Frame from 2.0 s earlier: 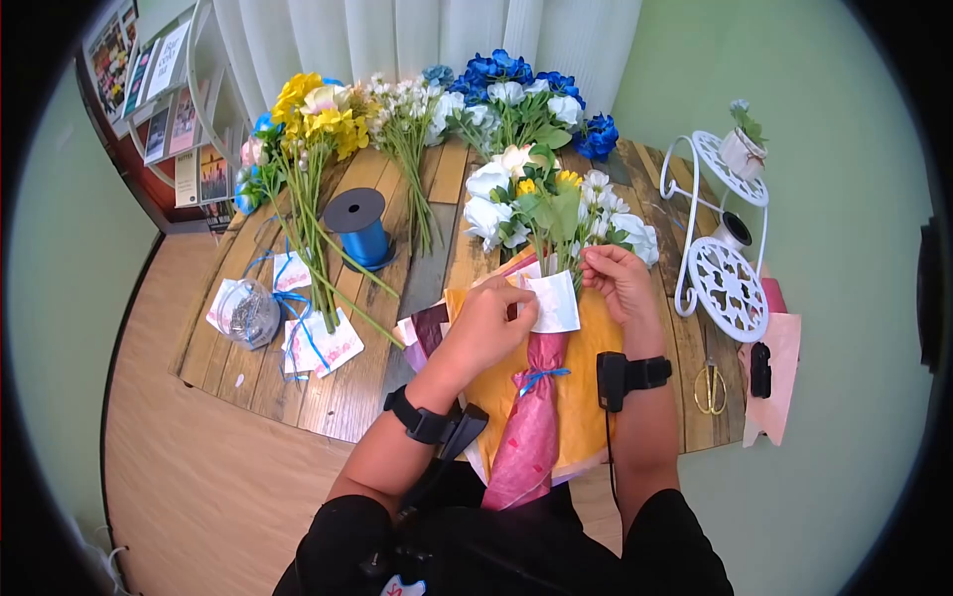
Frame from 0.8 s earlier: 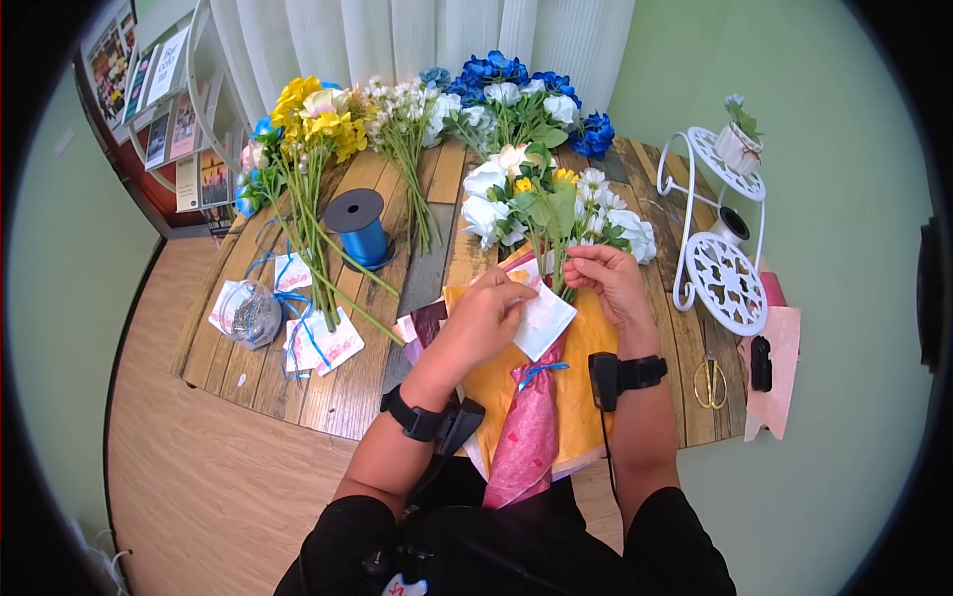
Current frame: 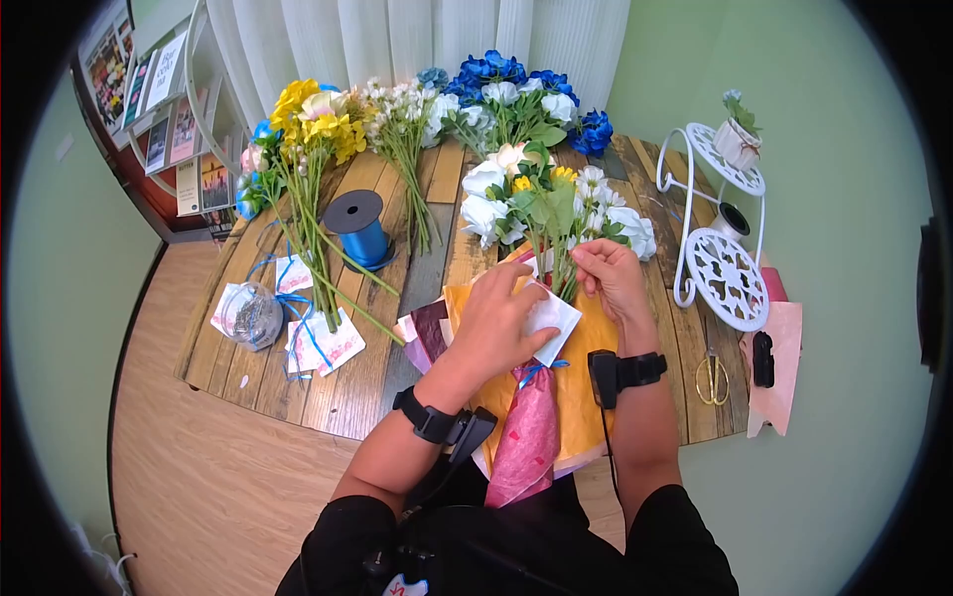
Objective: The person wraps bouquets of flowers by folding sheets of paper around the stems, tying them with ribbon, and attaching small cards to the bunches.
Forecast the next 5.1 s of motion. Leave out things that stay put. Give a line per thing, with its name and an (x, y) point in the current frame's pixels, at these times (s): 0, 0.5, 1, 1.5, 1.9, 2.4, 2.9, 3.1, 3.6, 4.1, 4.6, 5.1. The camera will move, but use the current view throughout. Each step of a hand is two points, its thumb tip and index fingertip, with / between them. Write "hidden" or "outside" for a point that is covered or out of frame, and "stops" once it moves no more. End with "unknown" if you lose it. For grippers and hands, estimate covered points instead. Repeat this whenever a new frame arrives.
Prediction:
small white card with pink print: (552, 323) (554, 328) (554, 328) (550, 328) (549, 329) (552, 330) (537, 325) (540, 329) (542, 330) (539, 332) (537, 332) (526, 338)
left hand: (550, 329)/(539, 304) (550, 333)/(558, 314) (558, 350)/(560, 315) (556, 349)/(558, 314) (555, 348)/(556, 315) (553, 344)/(556, 311) (529, 297)/(526, 282) (522, 301)/(528, 292) (517, 297)/(527, 286) (536, 300)/(525, 298) (535, 298)/(524, 300) (537, 287)/(517, 289)
right hand: (578, 253)/(575, 253) (570, 276)/(563, 268) (566, 289)/(564, 285) (564, 284)/(561, 278) (563, 289)/(561, 284) (557, 295)/(557, 289) (558, 288)/(556, 277) (554, 289)/(553, 277) (552, 290)/(551, 281) (558, 288)/(553, 280) (566, 294)/(552, 280) (575, 289)/(591, 297)

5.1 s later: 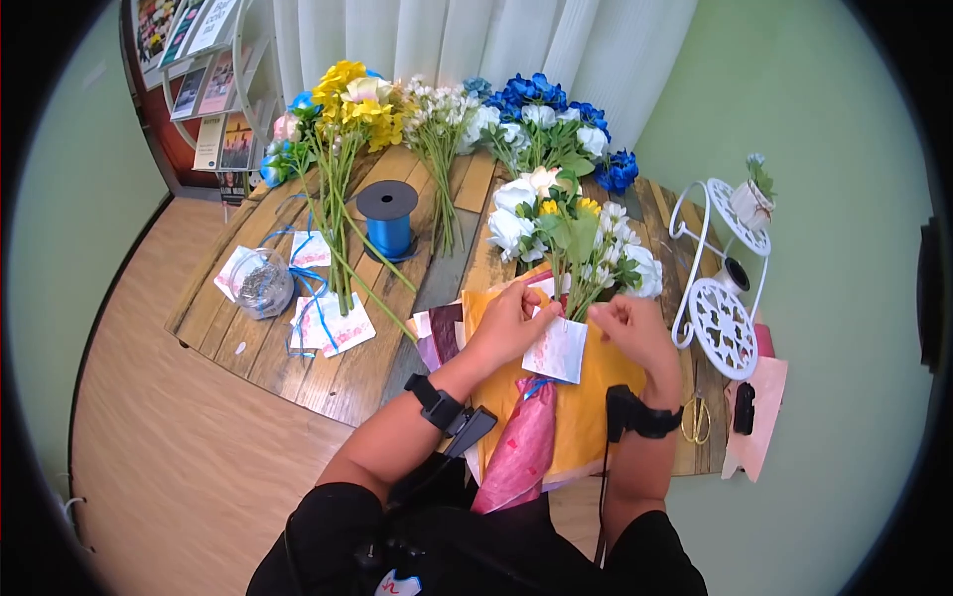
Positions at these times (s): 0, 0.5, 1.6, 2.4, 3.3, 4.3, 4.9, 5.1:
small white card with pink print: (555, 349) (558, 340) (673, 140) (645, 205) stops
white and yellow bouquet in pink wrap: (560, 301) (559, 306) (652, 124) (637, 198) (651, 180) stops
bunch of blue and white flowers: (536, 145) (536, 145) (536, 145) (536, 145) (542, 148) (572, 98) (612, 111) (613, 182)
left hand: (556, 306)/(535, 305) (534, 277)/(527, 296) (540, 287)/(534, 302) (557, 303)/(545, 311) (544, 329)/(537, 328) (546, 329)/(534, 327) (547, 324)/(532, 325) (543, 291)/(533, 321)
right hand: (591, 314)/(603, 324) (522, 401)/(545, 403) (640, 183)/(643, 172) (628, 234)/(629, 229) (517, 201)/(522, 207) (556, 141)/(559, 152) (602, 212)/(608, 226) (592, 312)/(595, 322)

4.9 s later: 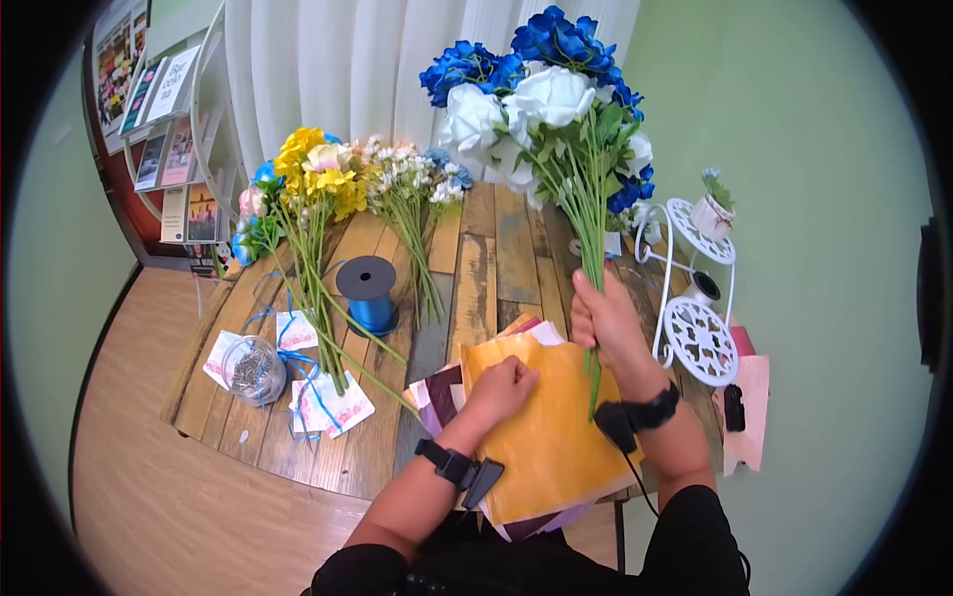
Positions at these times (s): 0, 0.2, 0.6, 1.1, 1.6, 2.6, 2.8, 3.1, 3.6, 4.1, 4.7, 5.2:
bunch of blue and white flowers: (573, 164) (582, 236) (549, 307) (537, 310) stops
orange wrapping paper sheet: (545, 426) (545, 426) (545, 426) (545, 426) (547, 428) (543, 423) (539, 421) (542, 422) (545, 425) (525, 433) stops
left hand: (537, 375)/(521, 377) (529, 347)/(522, 373) (535, 349)/(525, 372) (531, 354)/(510, 358) (472, 351)/(455, 345) (463, 377)/(447, 375) (466, 388)/(454, 371) (483, 407)/(470, 384) (484, 417)/(476, 393) (494, 416)/(496, 407) (511, 426)/(515, 415) (506, 426)/(512, 416)
right hand: (577, 272)/(584, 283) (579, 365)/(583, 372) (538, 418)/(546, 420) (547, 411)/(560, 416) (649, 434)/(654, 440) (629, 408)/(642, 402) (628, 424)/(641, 423) (629, 422)/(638, 422) (639, 431)/(646, 432) (574, 412)/(584, 393) (522, 440)/(535, 419) (518, 473)/(537, 416)

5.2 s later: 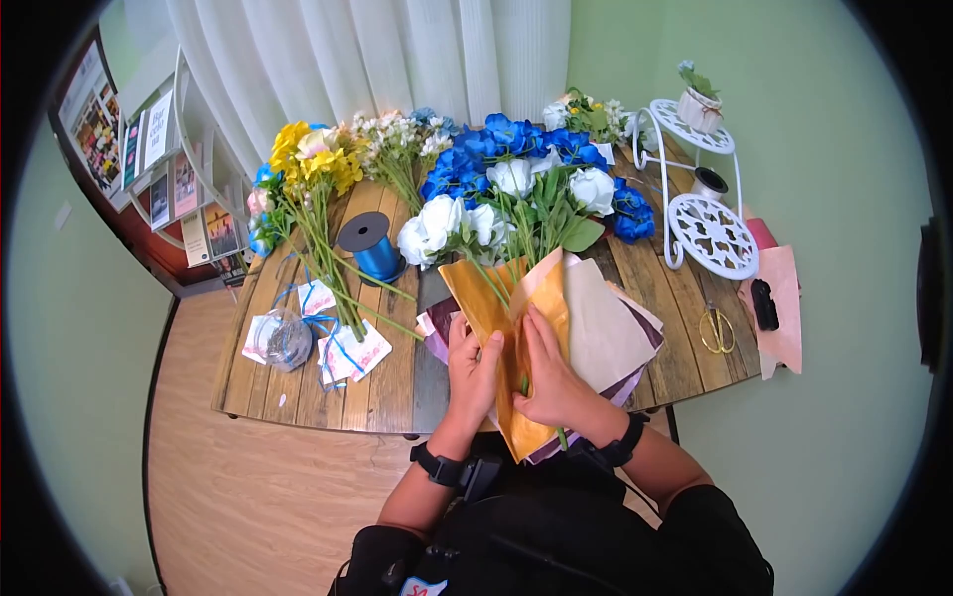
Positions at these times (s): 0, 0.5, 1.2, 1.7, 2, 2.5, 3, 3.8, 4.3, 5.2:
orange wrapping paper sheet: (515, 340) (508, 343) (517, 342) (514, 343) (510, 349) (536, 340) (534, 348) (540, 353) (534, 349) (531, 352)
left hand: (498, 334)/(505, 325) (465, 314)/(474, 313) (471, 317)/(485, 313) (460, 322)/(476, 310) (483, 317)/(498, 306) (593, 329)/(588, 327) (593, 358)/(593, 331) (557, 437)/(569, 412) (578, 433)/(571, 396) (555, 363)/(507, 309)
right hand: (522, 384)/(530, 321) (559, 329)/(558, 323) (571, 306)/(562, 297) (524, 297)/(537, 263) (502, 366)/(508, 316) (548, 440)/(536, 429) (542, 306)/(545, 309) (517, 287)/(552, 284) (520, 280)/(549, 283) (519, 297)/(516, 293)

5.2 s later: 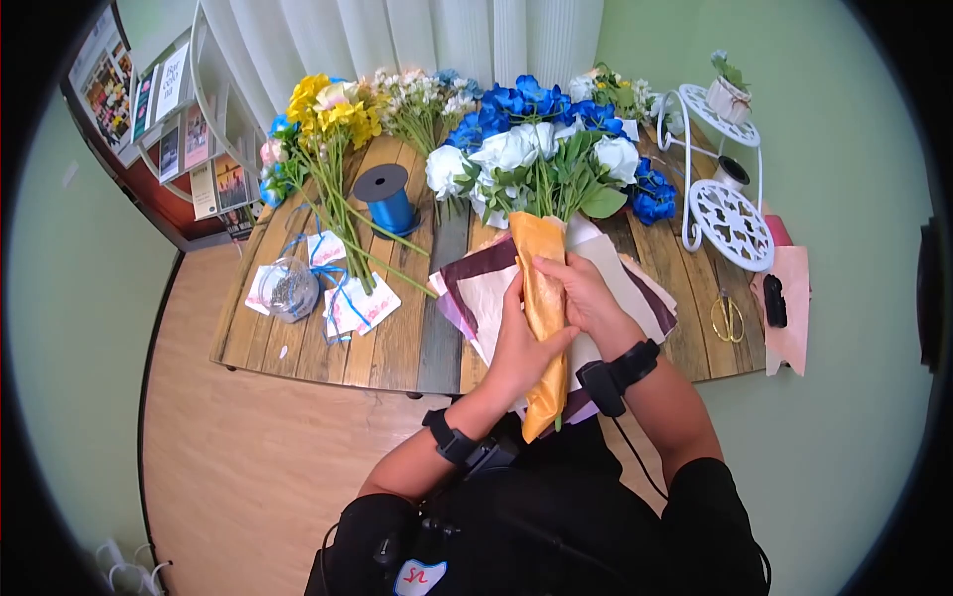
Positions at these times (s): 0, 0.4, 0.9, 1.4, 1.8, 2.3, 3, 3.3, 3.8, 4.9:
strip of blue ribbon: hidden hidden hidden (321, 264) (359, 263) (533, 265) (542, 324) (529, 332) (534, 291) (566, 283)
left hand: (569, 329)/(525, 270) (552, 415)/(550, 418) (492, 412)/(491, 413) (310, 274)/(313, 273) (358, 245)/(356, 249) (522, 258)/(518, 284) (530, 301)/(538, 308) (511, 300)/(506, 310) (537, 291)/(529, 298) (563, 300)/(564, 298)
right hand: (538, 259)/(534, 255) (537, 256)/(535, 247) (542, 266)/(540, 255) (541, 266)/(540, 253) (546, 261)/(543, 252) (557, 255)/(548, 251) (540, 266)/(540, 261) (533, 282)/(553, 285) (541, 291)/(568, 297) (567, 234)/(567, 245)

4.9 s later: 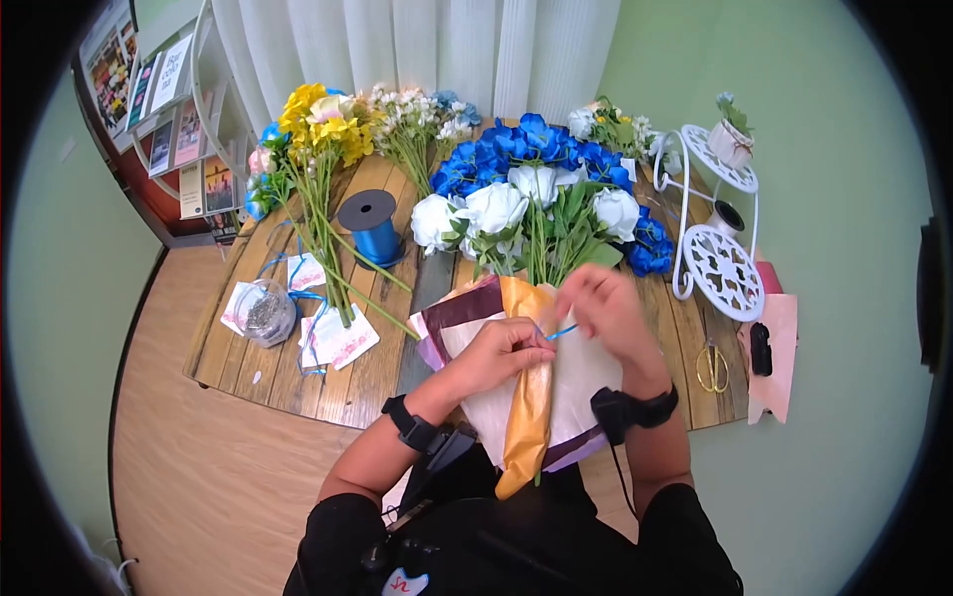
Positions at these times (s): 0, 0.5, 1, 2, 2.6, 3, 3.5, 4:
strip of blue ribbon: (554, 337) (540, 314) (540, 308) (541, 332) (538, 321) (539, 315) (540, 312) (544, 324)
left hand: (550, 354)/(551, 352) (552, 326)/(549, 330) (545, 311)/(536, 313) (538, 333)/(530, 328) (539, 318)/(524, 316) (541, 321)/(526, 317) (539, 319)/(527, 314) (527, 330)/(510, 324)
right hand: (561, 290)/(560, 300) (561, 312)/(559, 305) (564, 307)/(566, 307) (550, 321)/(552, 310) (558, 307)/(546, 318) (561, 300)/(553, 275) (561, 308)/(555, 297) (569, 320)/(571, 318)

